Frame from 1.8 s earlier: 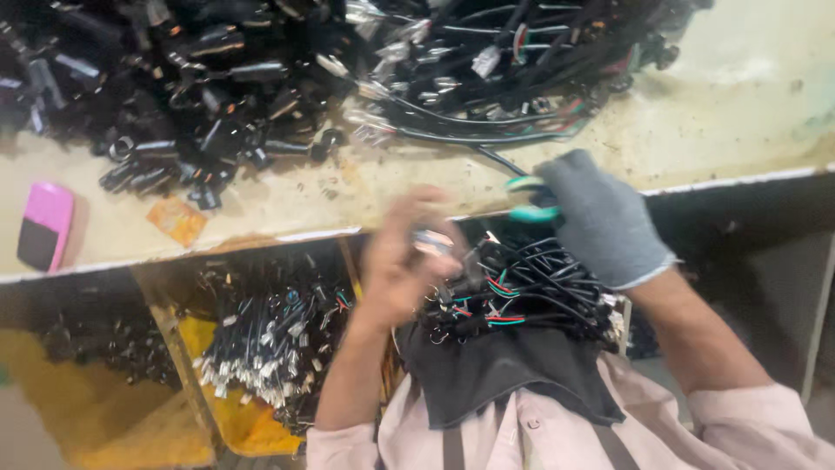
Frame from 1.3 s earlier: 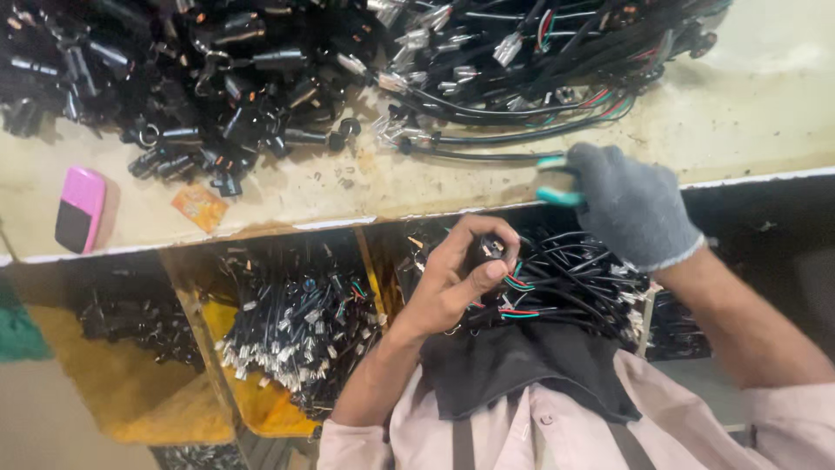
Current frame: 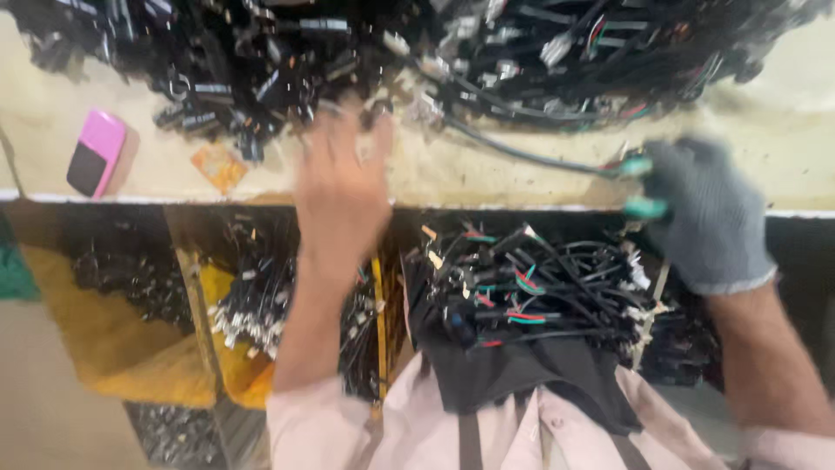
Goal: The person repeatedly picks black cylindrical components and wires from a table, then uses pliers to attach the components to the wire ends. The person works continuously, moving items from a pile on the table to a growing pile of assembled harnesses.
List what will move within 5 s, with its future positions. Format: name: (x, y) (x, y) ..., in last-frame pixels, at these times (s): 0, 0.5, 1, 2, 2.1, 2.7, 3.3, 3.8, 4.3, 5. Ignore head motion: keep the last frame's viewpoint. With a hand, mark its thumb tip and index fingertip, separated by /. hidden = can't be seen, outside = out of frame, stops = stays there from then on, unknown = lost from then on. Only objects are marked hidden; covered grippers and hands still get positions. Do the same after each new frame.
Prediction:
teal-handled pliers: (650, 188) (625, 204) (692, 198) (614, 152) (630, 194) (643, 179) (584, 289) (737, 259) (630, 130) (590, 182)
black cylindrical component: hidden (403, 179) (504, 261) (460, 294) hidden hidden hidden hidden hidden hidden
black cable with colored wires: (524, 155) (527, 142) (537, 135) (610, 343) (555, 326) hidden hidden hidden hidden hidden
black cylindrical component: hidden hidden hidden hidden hidden (453, 164) (520, 247) (519, 271) hidden hidden
black cable with colored wires: hidden hidden hidden hidden (524, 143) (525, 138) (477, 177) (460, 211) (635, 332) hidden
black cable with colored wires: (509, 110) (509, 110) (509, 110) (509, 110) (509, 110) (509, 110) (509, 110) (509, 110) (509, 110) (516, 135)
left hand: (376, 173)/(390, 141) (418, 184)/(404, 158) (516, 274)/(534, 247) (478, 323)/(483, 284) (376, 155)/(382, 116) (459, 186)/(464, 158) (529, 260)/(538, 228) (535, 290)/(537, 246) (492, 302)/(520, 252) (478, 209)/(489, 177)
right hand: (630, 188)/(635, 158) (631, 200)/(619, 178) (615, 199)/(615, 204) (624, 166)/(618, 135) (629, 198)/(620, 155) (636, 196)/(636, 165) (578, 248)/(576, 229) (568, 234)/(576, 226) (591, 137)/(596, 129) (587, 191)/(597, 166)

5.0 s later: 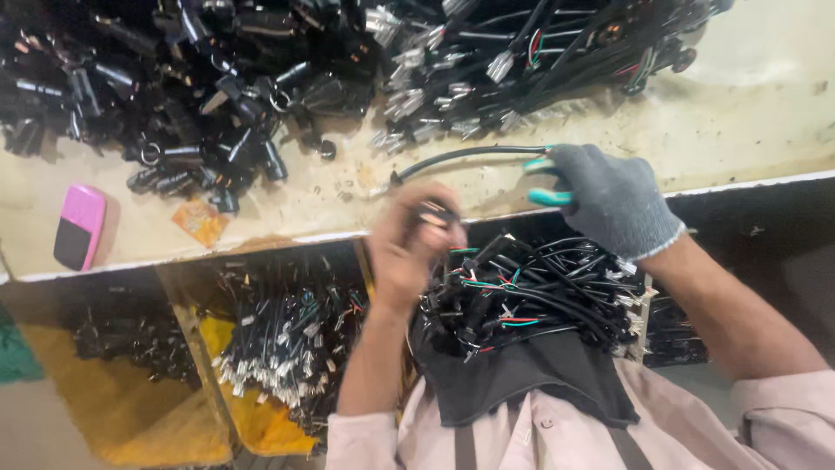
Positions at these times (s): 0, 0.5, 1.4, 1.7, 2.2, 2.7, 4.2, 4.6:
teal-handled pliers: (557, 181) (566, 227) outside (511, 177) (548, 177) (574, 208) (607, 170) (518, 185)
black cylindrical component: (436, 215) (494, 255) hidden hidden hidden hidden hidden hidden
black cable with colored wires: (470, 153) (431, 193) hidden hidden hidden hidden hidden hidden
black cylindrical component: hidden hidden hidden hidden hidden (303, 123) (504, 302) hidden
black cable with colored wires: hidden hidden hidden (472, 80) (500, 74) (588, 123) (614, 290) (566, 328)
black cable with colored wires: hidden hidden hidden (518, 72) (514, 68) (489, 95) (489, 95) (461, 154)
left hand: (448, 227)/(455, 194) (517, 268)/(501, 233) (468, 296)/(457, 250) (328, 135)/(306, 118) (366, 155)/(359, 127) (361, 141)/(328, 122) (517, 355)/(523, 335) (347, 182)/(340, 159)
right hand: (556, 190)/(560, 165) (517, 232)/(517, 225) outside (493, 188)/(528, 175) (569, 180)/(558, 147) (584, 218)/(576, 189) (577, 114)/(569, 92) (515, 141)/(500, 114)

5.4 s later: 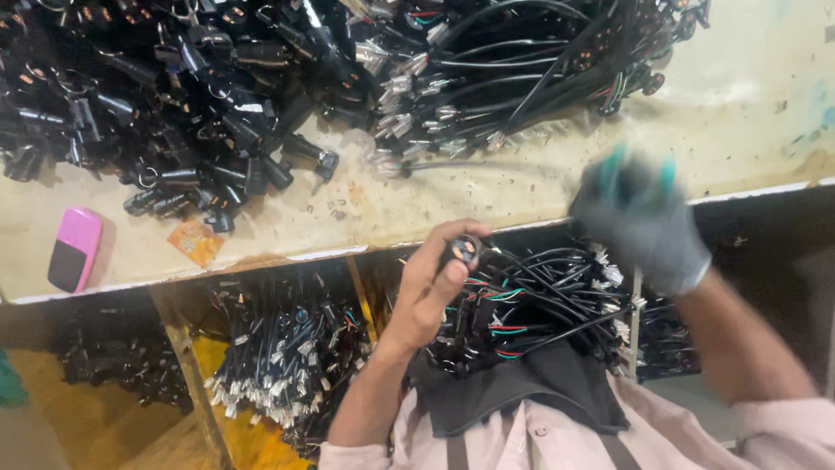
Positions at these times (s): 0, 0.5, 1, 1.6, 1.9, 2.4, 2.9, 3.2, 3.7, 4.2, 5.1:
teal-handled pliers: (635, 180) (674, 259) (644, 138) (597, 178) (691, 185) (613, 179) (648, 293) (765, 265) (697, 233) (602, 191) (550, 294)
black cylindrical component: (462, 252) (487, 283) hidden hidden hidden hidden hidden hidden hidden hidden hidden
black cable with colored wires: (483, 164) (429, 247) (560, 307) hidden hidden hidden hidden hidden hidden hidden hidden
black cylindrical component: hidden hidden hidden hidden (386, 196) (499, 257) (501, 268) (520, 310) hidden hidden hidden
black cable with colored wires: hidden hidden hidden (591, 78) (584, 102) (598, 101) (433, 226) (462, 282) (584, 351) (584, 351) hidden
black cylindrical component: (305, 151) (305, 151) (305, 151) (305, 151) (305, 151) (305, 151) (305, 151) (305, 151) (305, 151) (323, 167) (502, 287)
black cable with colored wires: hidden hidden hidden hidden hidden hidden hidden hidden (575, 136) (529, 135) (491, 201)
left hand: (463, 267)/(476, 248) (511, 288)/(508, 271) (492, 318)/(503, 264) (346, 128)/(348, 97) (361, 190)/(380, 158) (503, 265)/(514, 243) (527, 274)/(534, 254) (552, 321)/(556, 273) (352, 205)/(350, 177) (340, 181)/(322, 154) (504, 301)/(514, 256)
right hand: (566, 195)/(569, 186) (548, 260)/(556, 252) (613, 116)/(625, 107) (580, 176)/(599, 160) (644, 173)/(660, 163) (597, 174)/(606, 166) (581, 270)/(574, 240) (627, 261)/(615, 240) (651, 197)/(665, 179) (595, 194)/(609, 175) (519, 318)/(512, 291)

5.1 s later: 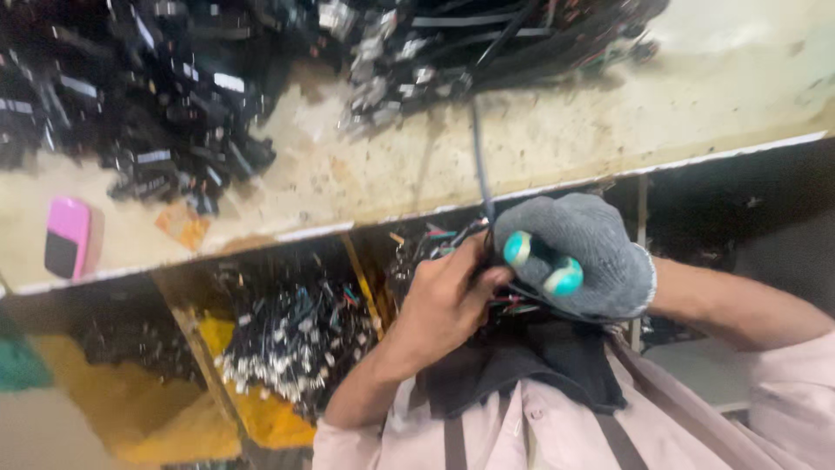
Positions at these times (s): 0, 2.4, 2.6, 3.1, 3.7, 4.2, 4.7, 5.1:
teal-handled pliers: (540, 264) (477, 114) (477, 114) (477, 114) (477, 114) (477, 114) (477, 114) (442, 121)
red-handled brush: hidden hidden outside (684, 29) outside hidden hidden hidden
black cable with colored wires: (480, 170) (576, 329) stops
left hand: (491, 273)/(500, 226) (435, 80)/(413, 1) outside outside outside outside (438, 86)/outside (298, 59)/outside

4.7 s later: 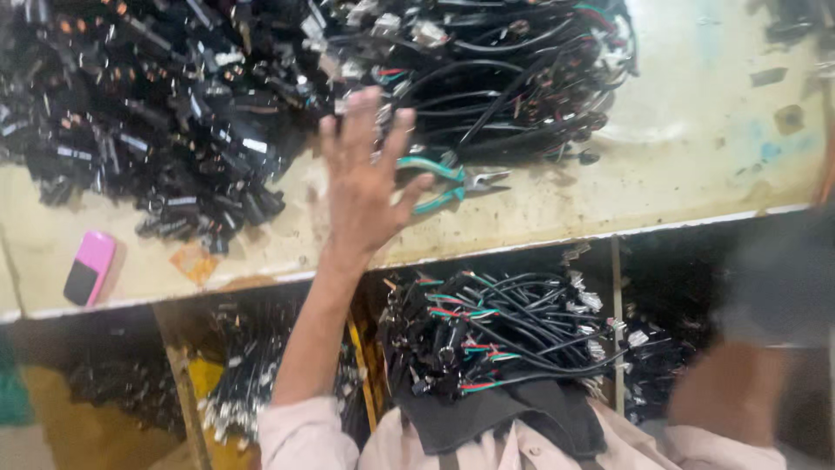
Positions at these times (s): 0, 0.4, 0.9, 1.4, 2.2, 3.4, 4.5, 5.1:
teal-handled pliers: (454, 184) (431, 187) (462, 136) (648, 98) (539, 320) (515, 258) (567, 269) (610, 222)
black cable with colored wires: hidden hidden (468, 234) (468, 234) (416, 246) hidden hidden hidden
black cylindrical component: hidden hidden hidden hidden hidden hidden (478, 290) (502, 324)
black cable with colored wires: hidden hidden hidden hidden (448, 208) (429, 203) (424, 226) (444, 275)
left hand: (428, 160)/(405, 95) (318, 135)/(273, 87) (237, 170)/(198, 169) (260, 188)/(242, 187) (470, 316)/(477, 293) (331, 221)/(346, 205) (480, 313)/(469, 266) (501, 350)/(502, 285)

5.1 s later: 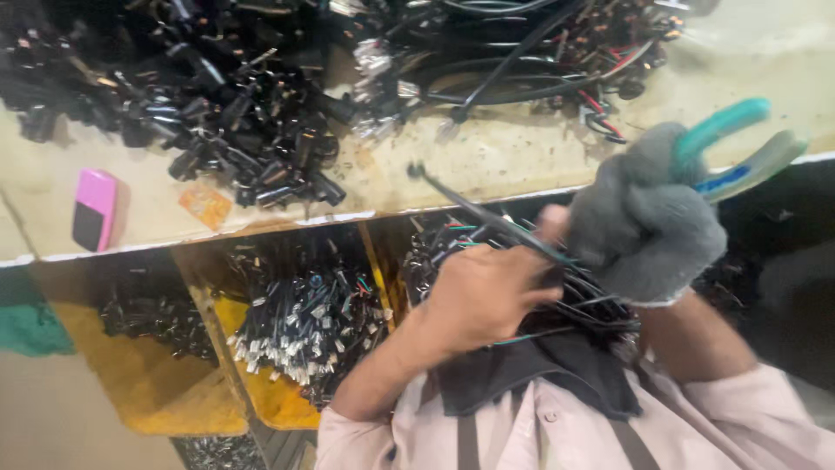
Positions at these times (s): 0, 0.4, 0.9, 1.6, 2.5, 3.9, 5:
teal-handled pliers: (711, 157) (592, 172) (661, 196) (744, 181) (575, 164) (535, 140) (548, 143)
black cylindrical component: hidden hidden (505, 239) (516, 259) hidden hidden hidden
black cable with colored wires: hidden hidden (559, 159) (542, 170) hidden hidden hidden
black cylindrical component: hidden hidden hidden hidden (324, 187) (490, 285) hidden
black cable with colored wires: hidden hidden hidden hidden (498, 102) (470, 179) hidden
left hand: (542, 298)/(548, 229) (336, 127)/(353, 88) (511, 247)/(527, 225) (534, 270)/(536, 226) (331, 201)/(336, 170) (530, 305)/(553, 237) (365, 145)/(346, 121)
right hand: (657, 192)/(666, 187) (605, 158)/(608, 144) (583, 209)/(593, 201) (600, 207)/(605, 183) (600, 164)/(597, 134) (497, 151)/(520, 101) (561, 158)/(563, 125)

